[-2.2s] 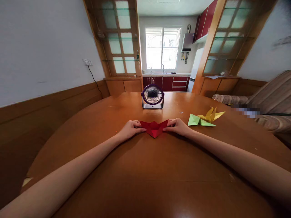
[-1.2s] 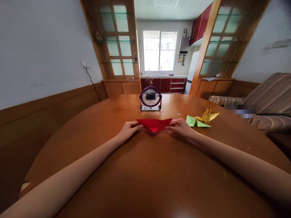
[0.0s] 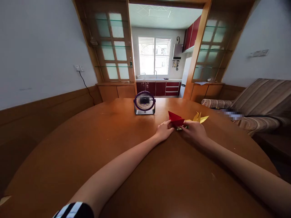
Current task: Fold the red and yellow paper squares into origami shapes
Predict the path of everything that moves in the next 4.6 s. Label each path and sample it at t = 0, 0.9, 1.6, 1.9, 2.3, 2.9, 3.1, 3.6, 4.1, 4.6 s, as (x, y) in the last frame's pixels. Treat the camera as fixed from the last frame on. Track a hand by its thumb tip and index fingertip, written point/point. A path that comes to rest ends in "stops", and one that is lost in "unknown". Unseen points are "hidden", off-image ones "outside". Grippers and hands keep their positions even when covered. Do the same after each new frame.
red origami paper: (176, 120) (176, 121) (177, 122) (177, 122) (177, 122) (175, 121) (176, 120) (144, 122) (142, 131) (147, 134)
left hand: (173, 129)/(172, 121) (171, 128)/(171, 120) (141, 142)/(147, 138) (140, 145)/(144, 144) (139, 156)/(146, 149) (139, 151)/(145, 148) (140, 143)/(145, 141) (141, 122)/(138, 117) (142, 128)/(136, 121) (146, 126)/(144, 125)
right hand: (180, 126)/(179, 126) (180, 131)/(186, 135) (157, 149)/(156, 151) (151, 155)/(145, 152) (151, 155)/(145, 152) (176, 128)/(174, 122) (178, 129)/(181, 128) (156, 128)/(156, 128) (154, 130)/(151, 126) (152, 131)/(154, 132)

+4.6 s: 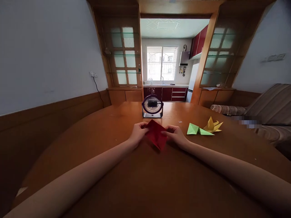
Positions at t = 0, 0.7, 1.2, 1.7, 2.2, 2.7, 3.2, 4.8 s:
red origami paper: (156, 135) (153, 134) (153, 134) (147, 138) (155, 139) (153, 129) (155, 135) (145, 127)
left hand: (155, 127)/(152, 127) (150, 130)/(156, 122) (148, 119)/(148, 121) (144, 120)/(144, 119) (156, 142)/(148, 144) (143, 134)/(145, 135) (148, 138)/(152, 130) (136, 117)/(133, 120)
right hand: (161, 133)/(163, 134) (160, 133)/(163, 139) (161, 133)/(159, 131) (159, 139)/(161, 143) (166, 129)/(168, 132) (164, 130)/(166, 129) (163, 133)/(162, 127) (166, 126)/(166, 126)

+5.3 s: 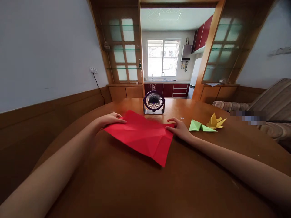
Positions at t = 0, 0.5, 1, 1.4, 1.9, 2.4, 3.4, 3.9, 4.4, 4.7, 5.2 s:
red origami paper: (142, 136) (128, 141) (101, 134) stops
green origami paper: (201, 127) (194, 127) (162, 124) (158, 130) (155, 129) (158, 129) (156, 128) (151, 129) (151, 130) (148, 131) (142, 142)
left hand: (127, 123)/(125, 122) (128, 125)/(125, 119) (153, 125)/(152, 119) (157, 124)/(152, 122) (155, 126)/(154, 120) (155, 129)/(154, 120) (151, 125)/(156, 116) (144, 117)/(146, 117) (150, 119)/(149, 115) (142, 122)/(143, 116) (134, 123)/(138, 125)
right hand: (165, 127)/(166, 123) (200, 132)/(189, 126) (167, 126)/(165, 124) (163, 127)/(162, 122) (167, 121)/(168, 122) (170, 118)/(173, 126) (174, 114)/(175, 127) (174, 114)/(175, 128) (170, 118)/(173, 130) (166, 122)/(168, 123) (153, 135)/(150, 116)

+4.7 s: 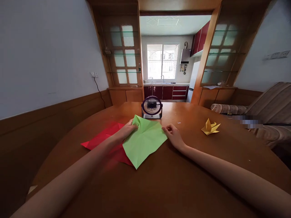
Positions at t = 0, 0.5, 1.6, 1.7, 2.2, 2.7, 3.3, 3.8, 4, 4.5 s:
green origami paper: (144, 139) (139, 149) (124, 139) (123, 141) (120, 140) (118, 138) stops
yellow origami paper: (211, 128) (211, 128) (211, 128) (211, 128) (211, 128) (194, 121) (147, 129) (149, 130) (148, 129) (147, 132)
left hand: (140, 129)/(141, 122) (131, 130)/(136, 131) (130, 136)/(130, 129) (131, 138)/(131, 131) (129, 138)/(128, 129) (134, 132)/(134, 128) (147, 135)/(147, 131) (144, 135)/(149, 130) (142, 132)/(147, 128) (143, 129)/(143, 135)
right hand: (162, 128)/(165, 129) (150, 141)/(147, 123) (143, 127)/(142, 124) (142, 128)/(141, 127) (153, 126)/(154, 116) (190, 119)/(191, 119) (153, 126)/(151, 127) (155, 127)/(155, 128) stops

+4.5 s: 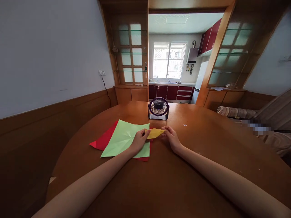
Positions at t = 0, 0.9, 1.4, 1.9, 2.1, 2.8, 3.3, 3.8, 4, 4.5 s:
yellow origami paper: (155, 133) (156, 131) (155, 132) (158, 134) (157, 136) (158, 133) (155, 130) (150, 132) (150, 135) (151, 129)
left hand: (152, 130)/(151, 136) (153, 130)/(150, 132) (152, 130)/(149, 134) (157, 137)/(159, 133) (154, 133)/(157, 136) (159, 139)/(155, 132) (150, 128)/(147, 126) (144, 127)/(142, 125) (152, 133)/(153, 131) (157, 134)/(154, 137)
right hand: (164, 127)/(162, 129) (160, 134)/(157, 130) (159, 136)/(157, 128) (159, 138)/(160, 126) (160, 137)/(161, 125) (160, 135)/(161, 128) (157, 137)/(158, 133) (161, 134)/(158, 135) (157, 138)/(160, 136) (159, 134)/(162, 134)

